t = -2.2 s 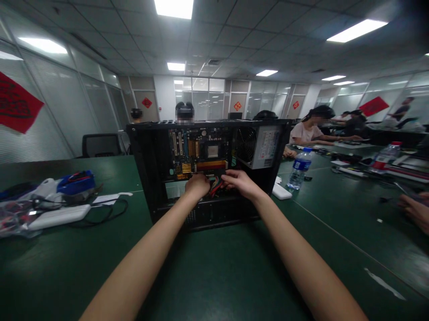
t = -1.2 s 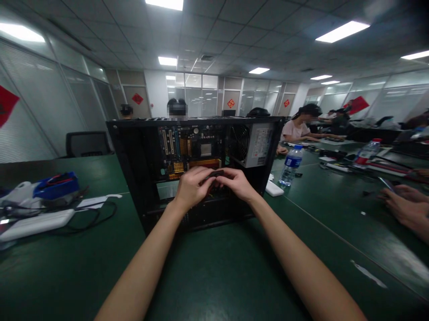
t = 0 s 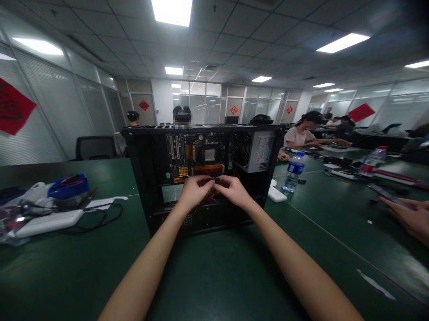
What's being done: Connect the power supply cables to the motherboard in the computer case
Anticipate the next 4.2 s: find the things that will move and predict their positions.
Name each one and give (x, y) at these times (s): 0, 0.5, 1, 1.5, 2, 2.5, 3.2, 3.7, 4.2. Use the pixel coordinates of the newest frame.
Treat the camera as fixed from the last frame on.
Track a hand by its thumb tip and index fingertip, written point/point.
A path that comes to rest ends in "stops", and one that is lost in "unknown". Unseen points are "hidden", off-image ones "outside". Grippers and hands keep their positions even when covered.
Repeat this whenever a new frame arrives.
left hand: (213, 182)/(214, 180) (208, 178)/(208, 177) (210, 181)/(210, 177) (203, 188)/(199, 193) (206, 191)/(205, 197) (206, 191)/(205, 197) (206, 183)/(203, 190) (207, 180)/(200, 182) (207, 180)/(200, 183)
right hand: (213, 186)/(213, 186) (210, 182)/(210, 183) (211, 181)/(211, 185) (215, 171)/(216, 176) (214, 181)/(214, 185) (213, 181)/(212, 184) (212, 180)/(211, 184) (214, 180)/(214, 187) (214, 184)/(214, 187)

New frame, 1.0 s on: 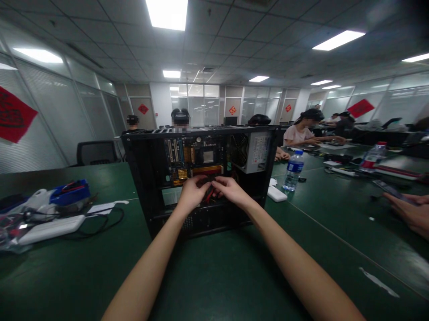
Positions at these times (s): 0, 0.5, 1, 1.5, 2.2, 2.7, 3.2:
left hand: (209, 183)/(209, 179) (202, 190)/(199, 195) (206, 193)/(205, 199) (206, 192)/(205, 199) (205, 185)/(203, 192) (207, 181)/(200, 184) (207, 182)/(200, 184)
right hand: (210, 183)/(210, 186) (214, 172)/(215, 178) (213, 183)/(213, 187) (213, 183)/(212, 186) (212, 181)/(211, 185) (214, 182)/(214, 189) (214, 186)/(214, 188)

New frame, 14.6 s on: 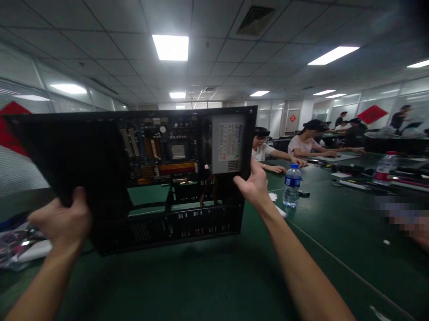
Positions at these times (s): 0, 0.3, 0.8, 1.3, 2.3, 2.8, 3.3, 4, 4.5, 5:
black open computer case: (158, 177) (187, 184) (189, 190) (198, 192) stops
multicolored power cable bundle with black connector: (206, 189) (206, 189) (206, 189) (206, 189) (230, 195) (217, 187) (209, 184) (208, 195) (208, 194) (207, 203)
right hand: (234, 176)/(235, 147) (246, 176)/(245, 158) (244, 183)/(245, 164) (252, 184)/(252, 166) (252, 179)/(253, 160) (253, 181)/(257, 161) (254, 184)/(262, 164) (208, 211)/(205, 210) (213, 196)/(211, 199) (214, 216)/(211, 203)

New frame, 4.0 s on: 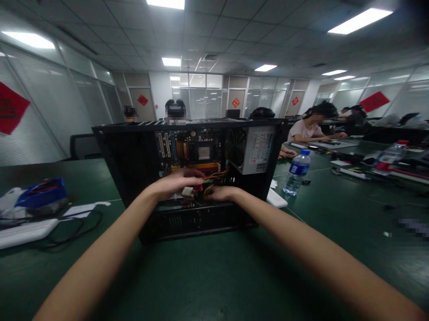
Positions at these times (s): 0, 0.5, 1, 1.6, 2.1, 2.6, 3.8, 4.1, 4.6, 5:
black open computer case: (194, 178) (194, 178) (195, 178) (198, 177) (178, 188) (174, 194) stops
multicolored power cable bundle with black connector: (204, 183) (205, 182) (204, 192) (204, 192) (204, 192) (191, 204) (175, 194) (185, 199) (189, 205) (190, 213)
left hand: (204, 182)/(206, 178) (201, 189)/(200, 183) (196, 216)/(184, 208) (193, 214)/(179, 214) (171, 225)/(155, 224) (171, 214)/(170, 203) (143, 214)/(158, 178) (149, 231)/(170, 195) (147, 241)/(163, 205) (138, 264)/(159, 215)
right hand: (204, 200)/(201, 198) (210, 183)/(207, 187) (211, 208)/(208, 192) (207, 216)/(210, 206) (193, 227)/(203, 219) (186, 205)/(198, 210) (174, 208)/(172, 206) (168, 223)/(173, 214) (162, 238)/(160, 224) (154, 247)/(147, 239)

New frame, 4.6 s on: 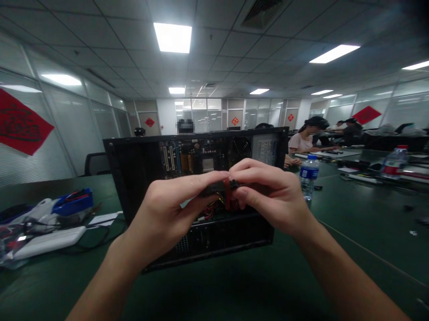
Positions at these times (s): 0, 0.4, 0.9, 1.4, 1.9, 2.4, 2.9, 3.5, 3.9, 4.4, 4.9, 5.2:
multicolored power cable bundle with black connector: (225, 193) (226, 199) (220, 209) (222, 202) (209, 213) (218, 209) (216, 201) (220, 195) (214, 198) (218, 200) stops
left hand: (215, 201)/(224, 175) (208, 219)/(221, 183) (209, 212)/(216, 191) (218, 197)/(221, 185) (206, 204)/(214, 198) (206, 204)/(206, 203) (211, 195)/(213, 190) (205, 180)/(212, 181) (201, 188)/(208, 181) (208, 189)/(215, 184) (209, 188)/(218, 186) (211, 188)/(217, 185)
right hand: (232, 191)/(224, 188) (226, 200)/(216, 198) (218, 200)/(208, 201) (225, 190)/(217, 190) (214, 200)/(208, 199) (209, 205)/(211, 210) (214, 193)/(207, 190) (221, 183)/(215, 182) (224, 180)/(216, 176) (220, 186)/(215, 181) (218, 187)/(217, 181) (216, 188)/(217, 183)

